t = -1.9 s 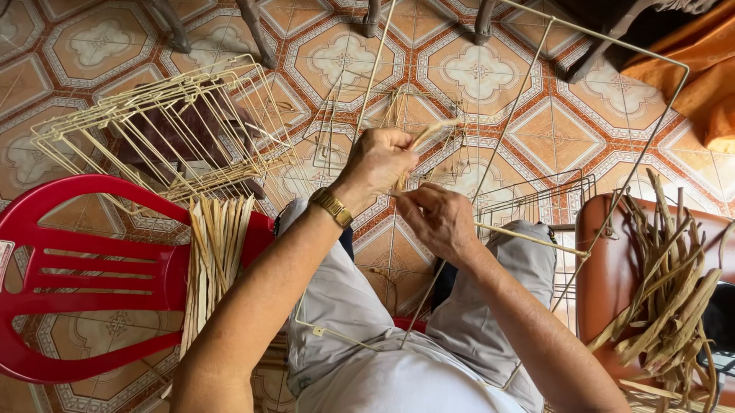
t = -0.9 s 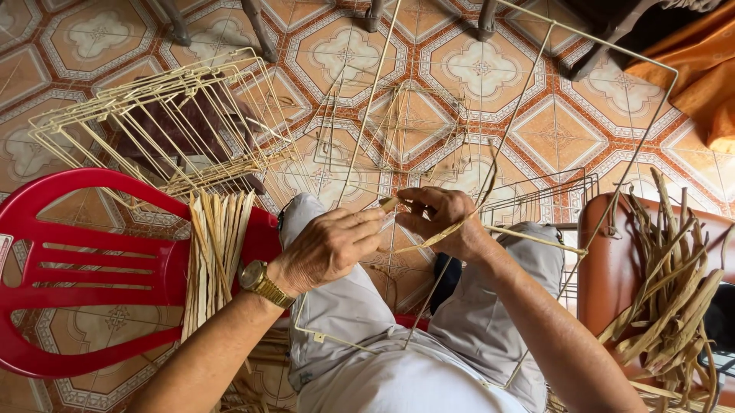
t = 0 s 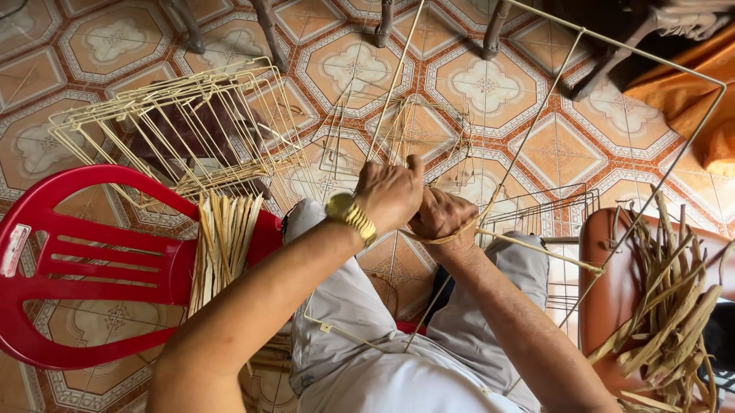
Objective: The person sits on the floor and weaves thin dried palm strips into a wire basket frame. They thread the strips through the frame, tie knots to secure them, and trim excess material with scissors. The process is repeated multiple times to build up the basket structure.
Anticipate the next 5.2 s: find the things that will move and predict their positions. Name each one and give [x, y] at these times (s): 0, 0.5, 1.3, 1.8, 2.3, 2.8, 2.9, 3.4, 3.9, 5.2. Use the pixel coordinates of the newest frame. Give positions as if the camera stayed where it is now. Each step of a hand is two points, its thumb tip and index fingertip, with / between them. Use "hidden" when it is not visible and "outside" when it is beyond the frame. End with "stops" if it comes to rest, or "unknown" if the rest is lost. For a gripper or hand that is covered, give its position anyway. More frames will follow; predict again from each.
rectangular cream wire frame: [505, 178] [501, 160] [473, 185] [468, 184] [475, 181] stops
twisted dried palm strip: [442, 239] [447, 220] [407, 203] [407, 240] [400, 202] [381, 189] [383, 172] [366, 206] [387, 206] [389, 186]
left hand: [411, 181]/[415, 155] [416, 145]/[406, 124] [382, 225]/[391, 200] [350, 281]/[367, 275] [385, 185]/[387, 174] [372, 165]/[382, 170] [363, 182]/[377, 187] [349, 206]/[361, 195] [377, 172]/[368, 186] [375, 194]/[365, 198]
right hand: [397, 202]/[426, 208] [406, 185]/[427, 195] [402, 216]/[399, 204] [386, 219]/[390, 213] [386, 218]/[406, 213] [395, 217]/[392, 204] [400, 211]/[391, 204] [378, 211]/[401, 218] [384, 217]/[396, 213] [381, 214]/[383, 213]

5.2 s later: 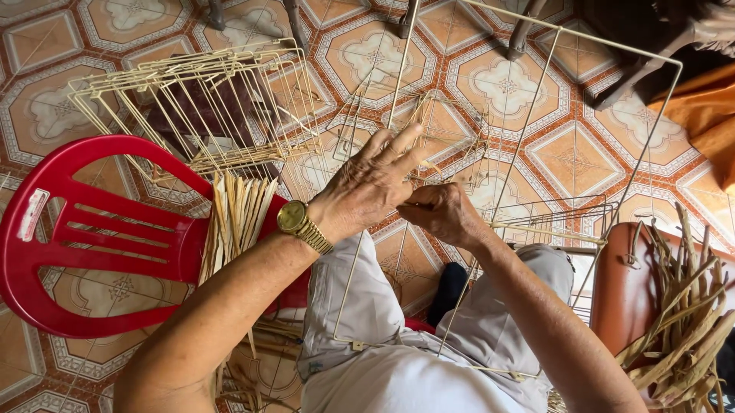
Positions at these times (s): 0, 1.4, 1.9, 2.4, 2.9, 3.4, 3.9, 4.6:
twisted dried palm strip: [413, 184] [401, 200] [377, 202] [381, 197] [375, 180] [377, 222] [368, 193] [366, 173]
left hand: [400, 191]/[389, 194] [393, 207]/[391, 199] [359, 256]/[345, 247] [362, 175]/[397, 163] [350, 219]/[345, 208] [360, 282]/[368, 254] [350, 195]/[360, 205] [377, 191]/[362, 200]
right hand: [402, 211]/[404, 210] [408, 210]/[402, 205] [387, 200]/[411, 212] [386, 208]/[384, 201] [376, 209]/[371, 207] [381, 203]/[390, 205] [377, 201]/[392, 211] [378, 213]/[377, 203]

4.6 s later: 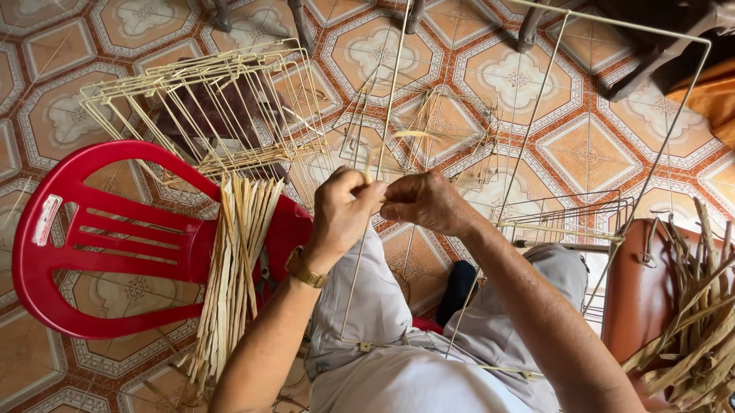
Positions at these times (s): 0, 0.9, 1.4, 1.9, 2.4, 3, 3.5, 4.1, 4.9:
rectangular cream wire frame: [513, 178] [508, 183] [508, 184] [508, 187] [507, 188] [505, 185] [508, 187] [506, 187] [501, 194]
twisted dried palm strip: [373, 172] [370, 180] [346, 179] [350, 157] [375, 202] [367, 177] [379, 175] [377, 185] [382, 236]
left hand: [385, 190]/[370, 199] [383, 192]/[380, 194] [286, 133]/[293, 139] [382, 202]/[388, 184] [373, 201]/[361, 205] [325, 185]/[328, 177] [372, 183]/[377, 179] [378, 193]/[370, 173] [373, 273]/[380, 273]
right hand: [386, 213]/[385, 202] [389, 204]/[385, 199] [385, 213]/[379, 206] [387, 206]/[386, 201] [386, 212]/[384, 203] [387, 198]/[384, 195] [388, 198]/[390, 201] [389, 203]/[389, 206] [393, 215]/[387, 202]

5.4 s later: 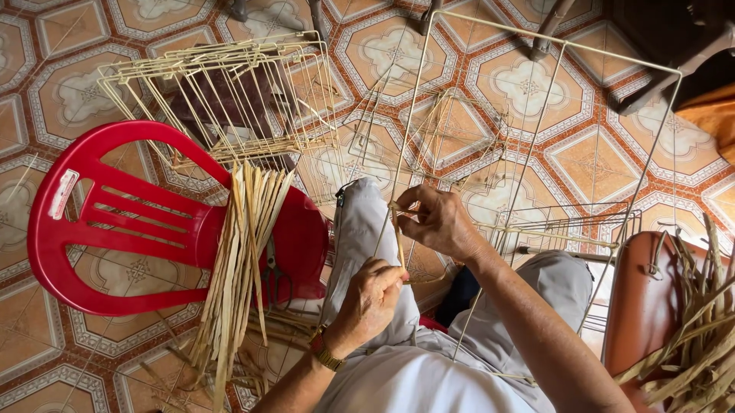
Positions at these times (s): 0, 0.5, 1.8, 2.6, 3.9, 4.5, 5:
rectangular cream wire frame: [514, 195] [511, 195] [513, 192] [514, 196] [495, 204] [518, 185] [520, 185]
twisted dried palm strip: [399, 235] [397, 236] [470, 219] [485, 217] [479, 213] [488, 225] [486, 226]
dark metal scissors: [273, 271] [273, 271] [278, 270] [365, 276] [364, 235] [372, 254] [377, 246]
left hand: [394, 281]/[404, 279] [390, 280]/[398, 281] [279, 297]/[280, 294] [368, 301]/[380, 283] [372, 263]/[367, 245] [371, 283]/[357, 266] [370, 269]/[357, 252]
right hand: [402, 217]/[404, 209] [396, 210]/[397, 208] [403, 211]/[406, 205] [410, 209]/[410, 201] [531, 207]/[529, 212] [550, 223]/[543, 227] [553, 226]/[546, 229]

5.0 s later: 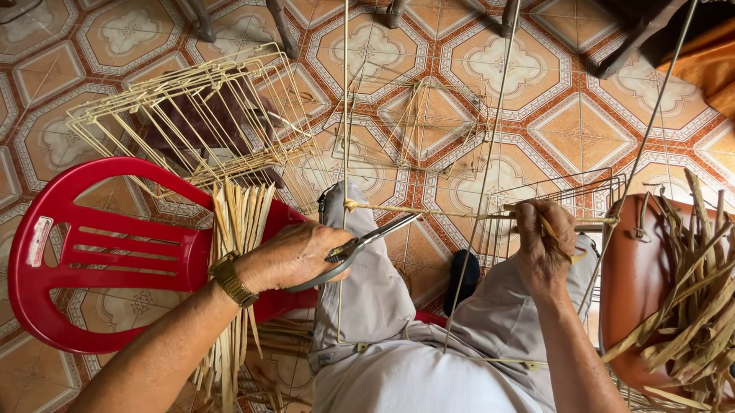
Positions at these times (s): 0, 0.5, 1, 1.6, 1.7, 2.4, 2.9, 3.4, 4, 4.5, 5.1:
rectangular cream wire frame: [487, 170] [487, 169] [469, 180] [457, 180] [459, 179] [469, 196] [511, 179] [537, 190] [528, 188] stops
twisted dried palm strip: [459, 215] [457, 214] [456, 208] [444, 202] [449, 204] [454, 212] [484, 207] [491, 217] [485, 219] stops
dark metal scissors: [350, 249] [343, 282] [257, 287] [262, 284] stops
flat dried palm strip: hidden hidden hidden hidden hidden hidden hidden hidden hidden [625, 325] outside
left hand: [347, 272]/[333, 257] [320, 302]/[308, 291] [267, 301]/[244, 288] [475, 244]/[470, 214] [488, 227]/[487, 208] [349, 224]/[358, 228] [351, 203]/[353, 185] [355, 206]/[360, 192] [346, 210]/[352, 200] stops
right hand: [523, 207]/[518, 211] [524, 206]/[519, 210] [504, 210]/[496, 217] [473, 220]/[475, 217] [480, 217]/[481, 213] [478, 220]/[486, 213] outside [665, 290]/[679, 291] [654, 324]/[653, 307] [628, 329]/[623, 315] outside

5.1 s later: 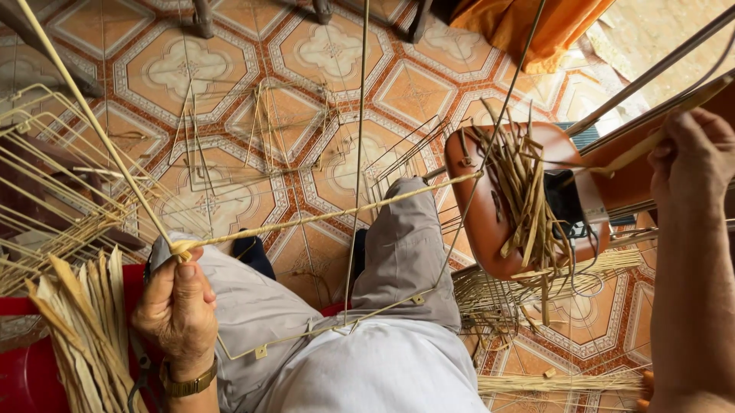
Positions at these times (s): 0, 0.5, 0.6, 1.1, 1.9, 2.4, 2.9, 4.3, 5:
rectangular cream wire frame: [359, 166] [350, 130] [333, 136] [277, 58] [262, 157] [316, 211] [311, 198] hidden hidden
twisted dried palm strip: [339, 213] [342, 200] [331, 199] [269, 164] [301, 234] [313, 262] [325, 222] [328, 270] [328, 270]
flat dried palm strip: [655, 140] [472, 67] [422, 10] outside [305, 192] [343, 190] [349, 177] [292, 194] hidden
left hand: [187, 263]/[198, 249] [185, 257]/[198, 241] [185, 261]/[201, 246] [218, 252]/[222, 231] outside/[208, 7] [305, 222]/[309, 220] [291, 178]/[295, 182] [264, 156]/[277, 166] unknown
right hand: [674, 126]/[675, 126] [461, 72]/[440, 31] outside outside [312, 243]/[311, 241] [348, 147]/[340, 150] [349, 177]/[346, 173] [307, 219]/[311, 228] [315, 235]/[311, 235]

